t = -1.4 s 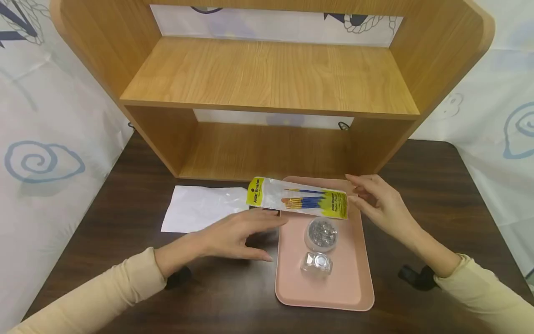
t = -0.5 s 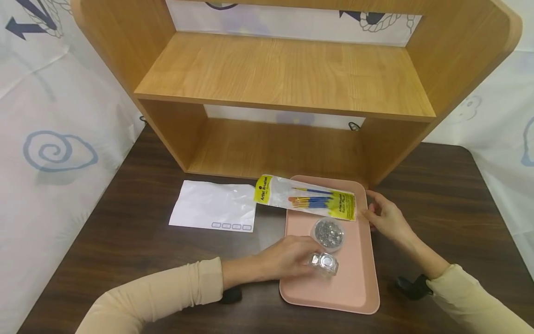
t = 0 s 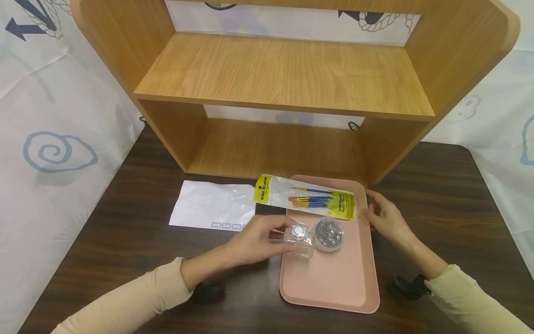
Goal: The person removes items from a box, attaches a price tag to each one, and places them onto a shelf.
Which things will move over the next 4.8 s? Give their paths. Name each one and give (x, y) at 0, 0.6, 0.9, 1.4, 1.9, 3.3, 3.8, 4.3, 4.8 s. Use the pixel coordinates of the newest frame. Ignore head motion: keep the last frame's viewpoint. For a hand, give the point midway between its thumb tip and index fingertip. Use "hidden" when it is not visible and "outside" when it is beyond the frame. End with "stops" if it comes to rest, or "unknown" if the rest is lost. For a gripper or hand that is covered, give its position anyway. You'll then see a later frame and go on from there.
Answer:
clear glass perfume bottle: (298, 240) (236, 236) (231, 237) stops
left hand: (289, 241) (227, 238) (223, 239) (221, 241) (220, 241) (208, 218) (176, 185) (178, 189) (178, 191)

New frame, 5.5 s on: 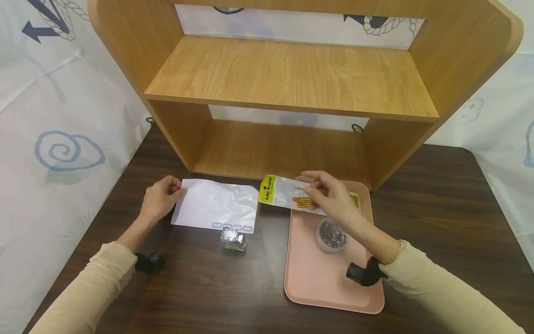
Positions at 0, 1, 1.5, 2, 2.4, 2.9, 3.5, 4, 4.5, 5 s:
white label backing sheet: (217, 205) (218, 199) (221, 197) (220, 188) (218, 176) (233, 174) (239, 177) (240, 178) stops
small blue-bordered price sticker: (217, 225) (222, 221) (225, 219) (227, 208) (230, 193) (245, 193) (250, 195) stops
left hand: (175, 189) (173, 187) (177, 183) (178, 184) (176, 179) (190, 178) (196, 179) (197, 180) (198, 182) (200, 185)
right hand: (297, 183) (253, 191) (255, 191) (258, 186) (252, 201) (239, 195) stops

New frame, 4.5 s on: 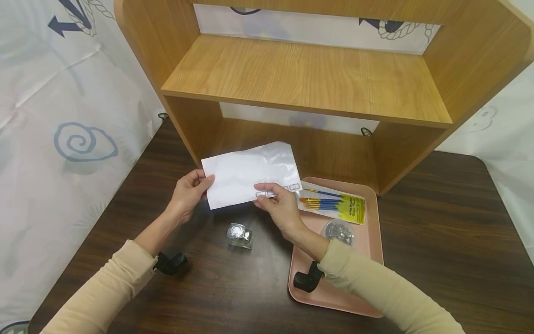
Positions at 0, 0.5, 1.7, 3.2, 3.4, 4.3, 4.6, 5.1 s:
white label backing sheet: (250, 175) (252, 178) (252, 180) (221, 195) (223, 196) stops
small blue-bordered price sticker: (260, 194) (261, 195) (263, 198) (278, 201) (278, 202) (279, 207) (278, 213) (271, 226)
left hand: (207, 178) (209, 181) (208, 181) (183, 184) (186, 184) (254, 200) (266, 212) (259, 227)
right hand: (249, 194) (250, 194) (257, 197) (275, 200) (276, 201) (279, 206) (278, 212) (271, 224)

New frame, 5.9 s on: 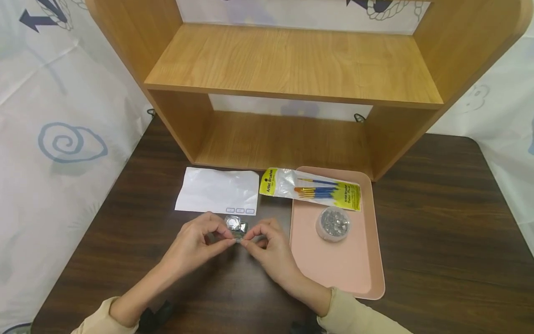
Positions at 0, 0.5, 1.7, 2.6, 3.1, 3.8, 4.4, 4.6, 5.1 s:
left hand: (225, 242) (221, 242) (221, 237) (222, 237) (222, 237) (220, 236) (183, 174) (162, 138) (170, 116)
right hand: (237, 242) (232, 242) (232, 236) (234, 232) stops

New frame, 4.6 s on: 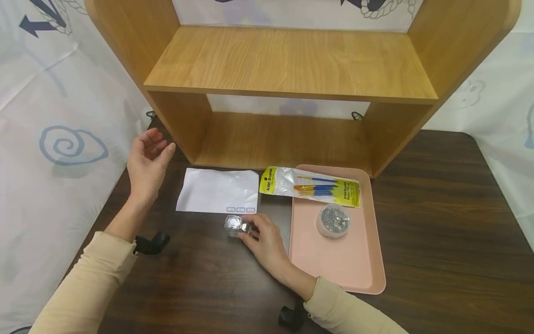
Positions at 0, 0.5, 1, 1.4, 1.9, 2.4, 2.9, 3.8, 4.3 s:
clear glass perfume bottle: (237, 226) (236, 226) (237, 227) (244, 224) (259, 183) (251, 82) (229, 57) (219, 54) (219, 53)
small blue-bordered price sticker: (234, 235) (234, 234) (234, 234) (241, 231) (259, 185) (253, 81) (227, 53) (216, 49) (216, 50)
left hand: (162, 139) (169, 117) (168, 121) stops
right hand: (234, 228) (234, 228) (234, 228) (243, 223) (259, 181) (251, 79) (225, 47) (212, 45) (214, 44)

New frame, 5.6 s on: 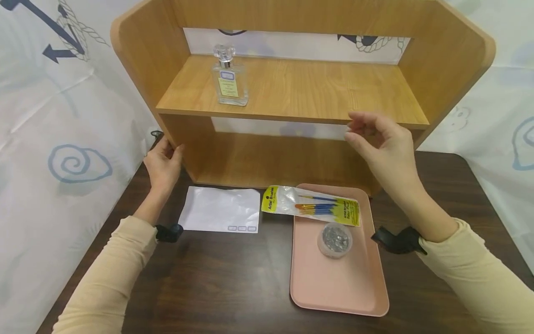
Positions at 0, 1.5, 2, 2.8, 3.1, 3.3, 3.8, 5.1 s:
round clear tub of silver tacks: (335, 240) (335, 240) (335, 240) (336, 240) (336, 241) (334, 242) (300, 225) (244, 251)
left hand: (175, 141) (195, 172) (307, 225) (330, 236) (330, 240) (330, 240) (298, 225) (241, 251)
right hand: (339, 127) (361, 206) stops

